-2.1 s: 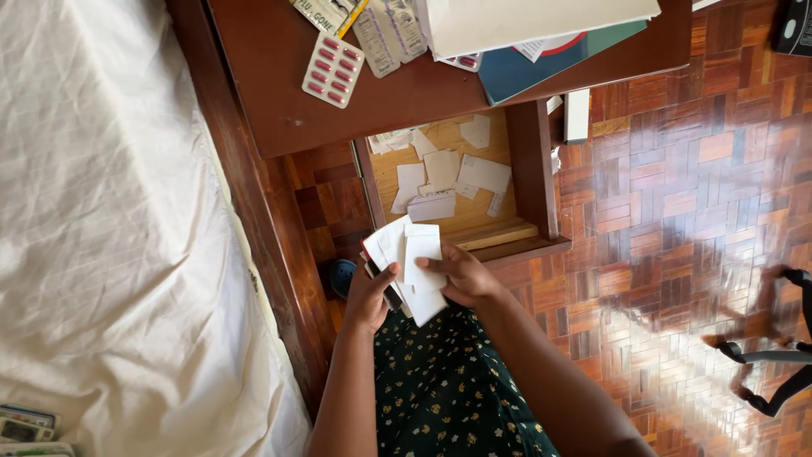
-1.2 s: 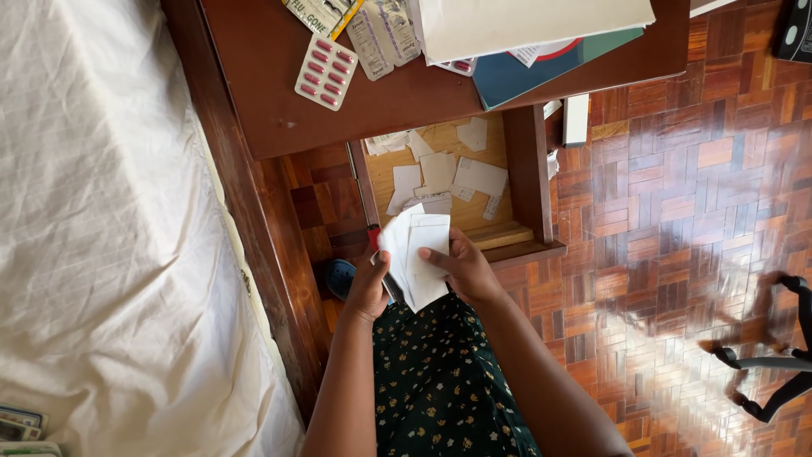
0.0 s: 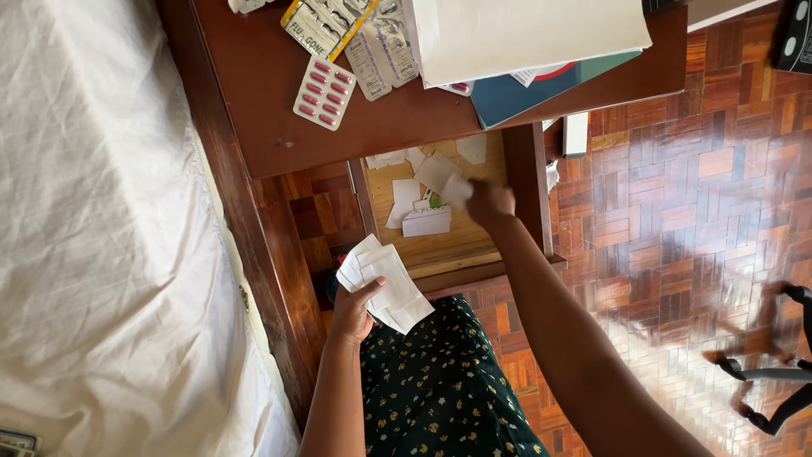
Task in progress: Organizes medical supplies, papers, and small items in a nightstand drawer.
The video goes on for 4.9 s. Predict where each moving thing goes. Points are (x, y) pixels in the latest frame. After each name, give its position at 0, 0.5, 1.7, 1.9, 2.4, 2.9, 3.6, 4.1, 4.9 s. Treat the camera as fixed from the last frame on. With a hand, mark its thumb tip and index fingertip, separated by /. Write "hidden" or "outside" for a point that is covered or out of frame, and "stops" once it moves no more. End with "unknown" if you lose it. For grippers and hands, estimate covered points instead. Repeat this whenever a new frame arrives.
bunch of white paper scraps: (448, 185) (409, 222) (386, 210) (390, 208) (386, 211) (442, 183) (424, 238) (427, 223) (431, 206)
right hand: (466, 203)/(469, 191) (426, 227)/(412, 206) (389, 223)/(406, 201) (396, 219)/(398, 211) (394, 224)/(406, 189) (402, 226)/(418, 209) (426, 250)/(417, 234) (430, 240)/(436, 220) (428, 220)/(442, 205)

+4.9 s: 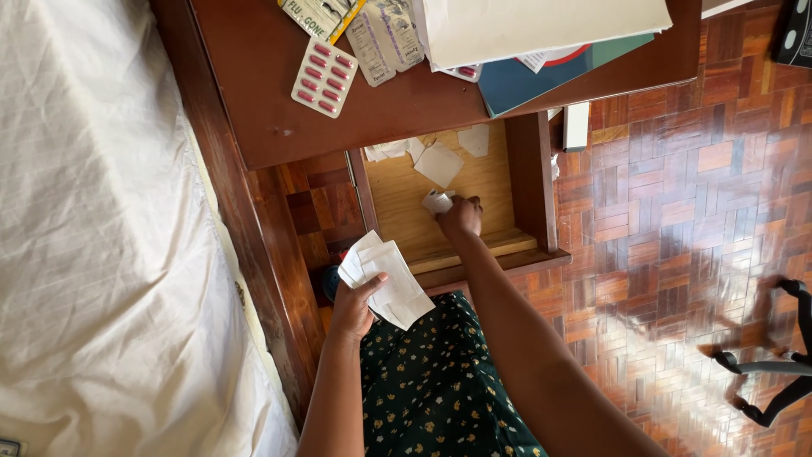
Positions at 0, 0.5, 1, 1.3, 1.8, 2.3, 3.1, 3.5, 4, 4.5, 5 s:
stack of white folded papers: (386, 281) (387, 279) (387, 274) (389, 273) (388, 269) (376, 273) (369, 277) (372, 279) (374, 278) (378, 279) (375, 291)
bunch of white paper scraps: (439, 203) (442, 180) (421, 165) (455, 152) (456, 138) (396, 147) (391, 149) (412, 146) (411, 178) (426, 207) (417, 223)
left hand: (385, 275)/(373, 253) (385, 274)/(375, 251) (386, 270)/(376, 247) (387, 267)/(376, 245) (388, 263)/(377, 242) (373, 268)/(362, 246) (365, 272)/(358, 251) (367, 273)/(356, 252) (371, 272)/(363, 251) (375, 274)/(363, 250) (371, 284)/(358, 260)
right hand: (435, 218)/(448, 203) (433, 201)/(448, 185) (435, 165)/(441, 147) (448, 167)/(461, 158) (456, 149)/(472, 139) (443, 142)/(461, 125) (389, 167)/(397, 128) (397, 154)/(420, 118) (412, 186)/(417, 167) (432, 226)/(433, 200) (421, 236)/(428, 215)

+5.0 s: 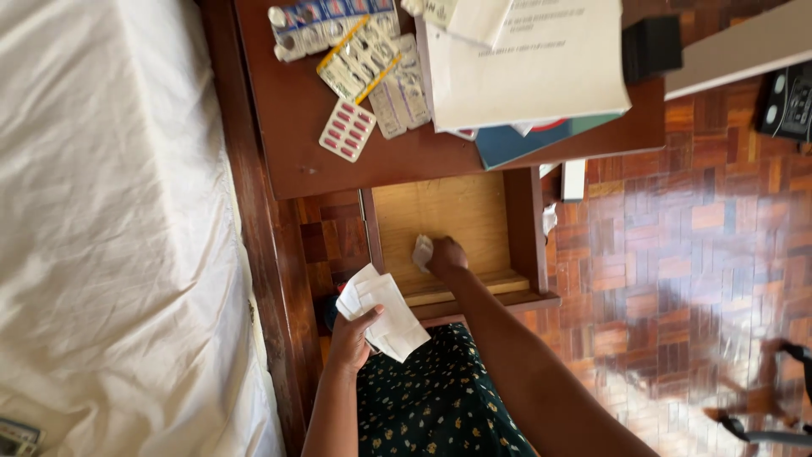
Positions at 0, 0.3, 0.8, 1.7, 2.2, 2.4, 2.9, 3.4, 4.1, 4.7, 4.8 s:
stack of white folded papers: (383, 312) (392, 317) (367, 242) (344, 64) (379, 47) (377, 39) (380, 32) stops
bunch of white paper scraps: (424, 253) (450, 269) (442, 203) (362, 116) stops
left hand: (380, 306)/(369, 283) (388, 309)/(379, 287) (362, 243)/(349, 224) (334, 47)/(330, 30) (367, 16)/outside (365, 12)/outside (412, 137)/(405, 91) (601, 317)/(620, 277) (697, 390)/(707, 348) (712, 456)/(761, 416) (634, 443)/(628, 389)
right hand: (427, 265)/(434, 247) (447, 280)/(460, 251) (446, 201)/(457, 164) (361, 137)/(402, 86) (358, 145)/(388, 95) (362, 143)/(390, 96) (425, 204)/(440, 163) (675, 284)/(690, 271) outside outside/(766, 445) outside

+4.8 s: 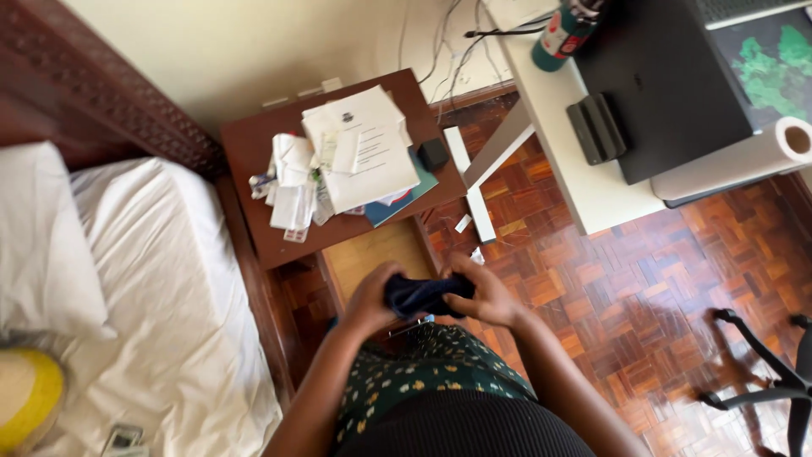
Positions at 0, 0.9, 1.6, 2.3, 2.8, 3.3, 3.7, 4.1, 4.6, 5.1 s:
navy blue cloth: (426, 296) (400, 299) (437, 289) (382, 299) (361, 297) (359, 285) (358, 282) (348, 275) (350, 279) (340, 243)
left hand: (417, 303)/(408, 277) (414, 311)/(399, 283) (403, 320)/(398, 315) (371, 320)/(357, 315) (363, 333)/(329, 326) (364, 311)/(321, 313) (366, 312)/(331, 318) (367, 317)/(329, 325) (364, 317)/(342, 310) (364, 320)/(351, 297)
right hand: (451, 302)/(447, 280) (416, 319)/(407, 306) (483, 284)/(483, 283) (394, 311)/(386, 291) (362, 328)/(355, 319) (367, 306)/(356, 300) (361, 303)/(355, 289) (359, 287)/(343, 278) (351, 308)/(346, 283) (334, 257)/(330, 242)

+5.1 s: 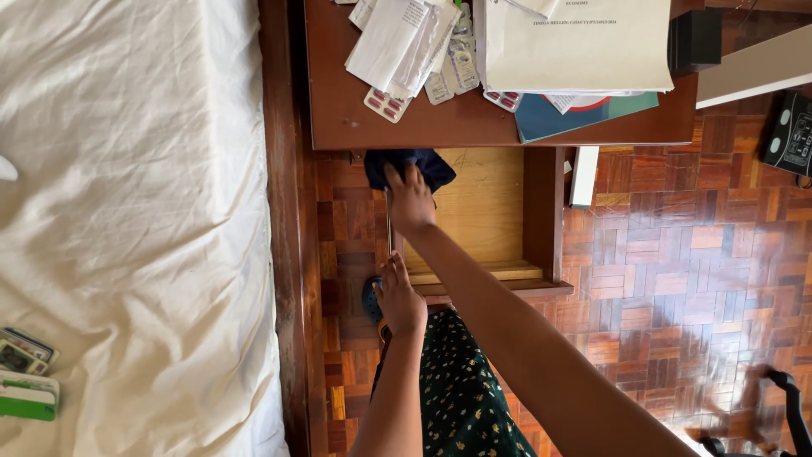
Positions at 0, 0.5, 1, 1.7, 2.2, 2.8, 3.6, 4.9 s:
navy blue cloth: (409, 169) (403, 167) (426, 196) (534, 260) (533, 193) (542, 239) (466, 279) (512, 271)
left hand: (402, 289)/(393, 251) (401, 289)/(392, 252) (400, 292)/(392, 253) (473, 304)/(467, 293) (471, 302)/(465, 290) (471, 304)/(464, 289) (439, 303)/(414, 273) (402, 311)/(384, 296)
right hand: (388, 185)/(388, 161) (380, 185)/(384, 145) (440, 207)/(443, 184) (527, 266)/(538, 261) (517, 170)/(538, 146) (542, 272)/(536, 257) (415, 300)/(417, 289) (525, 300)/(535, 300)

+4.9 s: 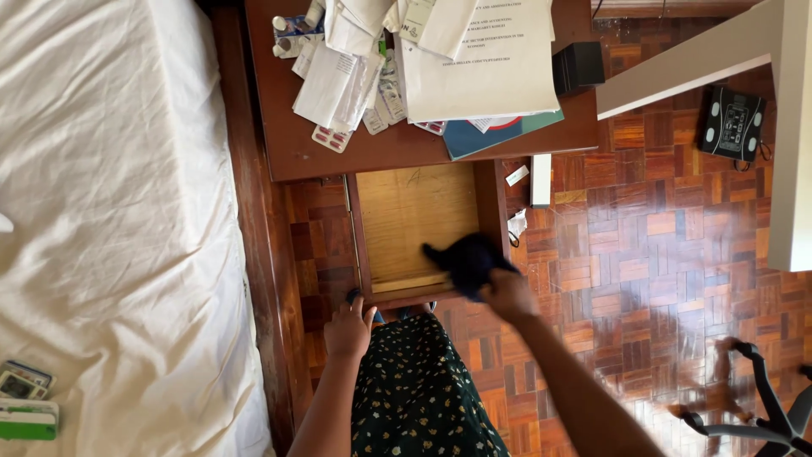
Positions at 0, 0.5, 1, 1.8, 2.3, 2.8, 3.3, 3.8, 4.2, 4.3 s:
navy blue cloth: (471, 264) (442, 268) (422, 273) (447, 227) (405, 216) (394, 224) (403, 232) (393, 229) (397, 220) (402, 217)
left hand: (374, 308)/(359, 298) (371, 305)/(357, 298) (154, 278)/(68, 288) (385, 277)/(386, 252) (376, 262)/(350, 224) (380, 262)/(351, 227) (380, 258)/(352, 229) (378, 261)/(350, 225) stops
right hand: (483, 289)/(493, 288) (415, 292)/(419, 273) (398, 297)/(402, 279) (443, 257)/(438, 237) (400, 231)/(382, 210) (392, 227)/(385, 228) (390, 246)/(381, 239) (391, 216)/(374, 194) (388, 196)/(383, 182) (403, 193)/(401, 178)

